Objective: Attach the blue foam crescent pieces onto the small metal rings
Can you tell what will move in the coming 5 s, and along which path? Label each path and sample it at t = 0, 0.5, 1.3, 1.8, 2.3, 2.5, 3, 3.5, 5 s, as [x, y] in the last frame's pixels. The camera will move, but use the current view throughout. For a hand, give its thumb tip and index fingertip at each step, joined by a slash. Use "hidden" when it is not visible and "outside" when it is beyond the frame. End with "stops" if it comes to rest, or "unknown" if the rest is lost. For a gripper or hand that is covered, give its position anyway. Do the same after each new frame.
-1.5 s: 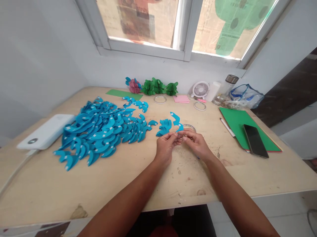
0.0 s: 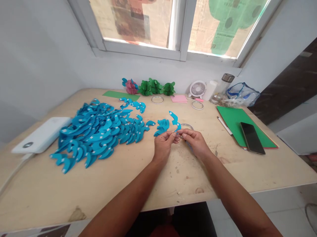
blue crescent piece with white dots: [175, 121] [176, 121] [174, 121] [173, 121] [176, 121] [176, 121] [178, 122] [179, 122] [182, 124]

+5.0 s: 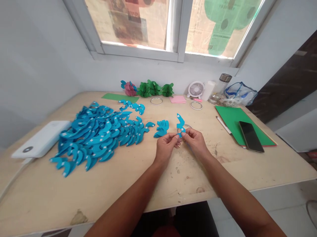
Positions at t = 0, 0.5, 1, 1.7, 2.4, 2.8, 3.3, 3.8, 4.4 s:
blue crescent piece with white dots: [181, 124] [181, 125] [168, 119] hidden hidden hidden hidden hidden hidden
blue-handled thread snips: hidden [191, 147] [191, 147] [191, 147] [187, 135] [187, 136] [190, 135] stops
thin white tape ring: [186, 130] [186, 130] [186, 130] [186, 130] [184, 130] [179, 127] [180, 125] [183, 128] [183, 128]
left hand: [179, 136]/[180, 138] [179, 136]/[179, 140] [163, 132]/[163, 135] [132, 143]/[133, 142] [179, 138]/[175, 131] [189, 131]/[187, 131] [184, 129]/[185, 132] [192, 133]/[190, 128] [193, 133]/[192, 128]
right hand: [181, 133]/[181, 136] [181, 135]/[183, 138] [185, 132]/[185, 133] [193, 132]/[192, 135] [189, 135]/[191, 137] [187, 132]/[189, 134] [190, 131]/[191, 131] [190, 130]/[191, 129] [191, 128]/[192, 130]

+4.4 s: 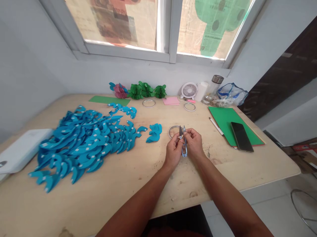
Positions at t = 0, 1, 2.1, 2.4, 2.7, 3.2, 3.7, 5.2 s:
right hand: [184, 133]/[185, 134] [186, 130]/[187, 139] [185, 131]/[187, 141] [188, 129]/[191, 142] [187, 130]/[187, 139] [188, 131]/[189, 141] [192, 128]/[189, 138] [187, 131]/[188, 137]

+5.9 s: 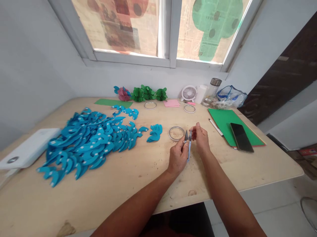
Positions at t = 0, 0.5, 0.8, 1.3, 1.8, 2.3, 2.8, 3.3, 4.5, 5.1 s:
blue-handled thread snips: [188, 143] [178, 142] [177, 143] [177, 142] [177, 143] [176, 146] stops
left hand: [188, 144]/[188, 137] [178, 140]/[176, 131] [178, 141]/[177, 137] [177, 140]/[178, 136] [177, 141]/[178, 138] [177, 137]/[180, 133] [178, 135]/[180, 135] [166, 131]/[167, 135] [169, 131]/[177, 136] [174, 137]/[179, 138]
right hand: [197, 122]/[191, 132] [192, 125]/[191, 131] [189, 125]/[189, 134] [187, 128]/[188, 136] [189, 125]/[192, 137] [189, 125]/[184, 135] [183, 128]/[179, 139] [184, 128]/[179, 136] [178, 136]/[174, 134] [179, 134]/[179, 136]

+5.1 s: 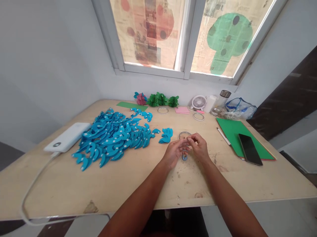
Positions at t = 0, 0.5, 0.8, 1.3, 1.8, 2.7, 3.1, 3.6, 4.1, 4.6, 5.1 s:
plain blue crescent piece: hidden hidden hidden hidden hidden hidden hidden hidden hidden [167, 139] [179, 131]
left hand: [185, 139]/[189, 141] [187, 141]/[187, 143] [186, 141]/[186, 142] [185, 143]/[186, 144] [186, 146]/[188, 147] [180, 141]/[182, 141] [179, 140]/[181, 140] [165, 134]/[167, 131] [167, 142]/[168, 139] [167, 142]/[168, 141] [179, 138]/[179, 136]
right hand: [189, 138]/[189, 140] [202, 131]/[200, 139] [203, 131]/[201, 140] [205, 123]/[204, 134] unknown

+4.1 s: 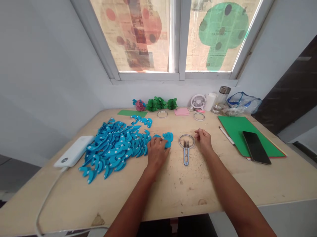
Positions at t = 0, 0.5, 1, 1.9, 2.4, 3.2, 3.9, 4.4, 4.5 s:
plain blue crescent piece: hidden [168, 144] [178, 135] [181, 137] [179, 140] [174, 148] [163, 146] stops
left hand: [167, 148]/[168, 145] [167, 148]/[168, 146] [178, 143]/[178, 141] [167, 145]/[169, 144] [175, 142]/[176, 140] [173, 148]/[174, 143] [184, 148]/[183, 148] stops
right hand: [199, 128]/[196, 133] [197, 130]/[194, 133] [187, 133]/[186, 139] [182, 140]/[182, 142] [181, 142]/[180, 144] [193, 135]/[193, 139] [190, 144]/[195, 149] [190, 147]/[194, 151] [190, 147]/[194, 151]

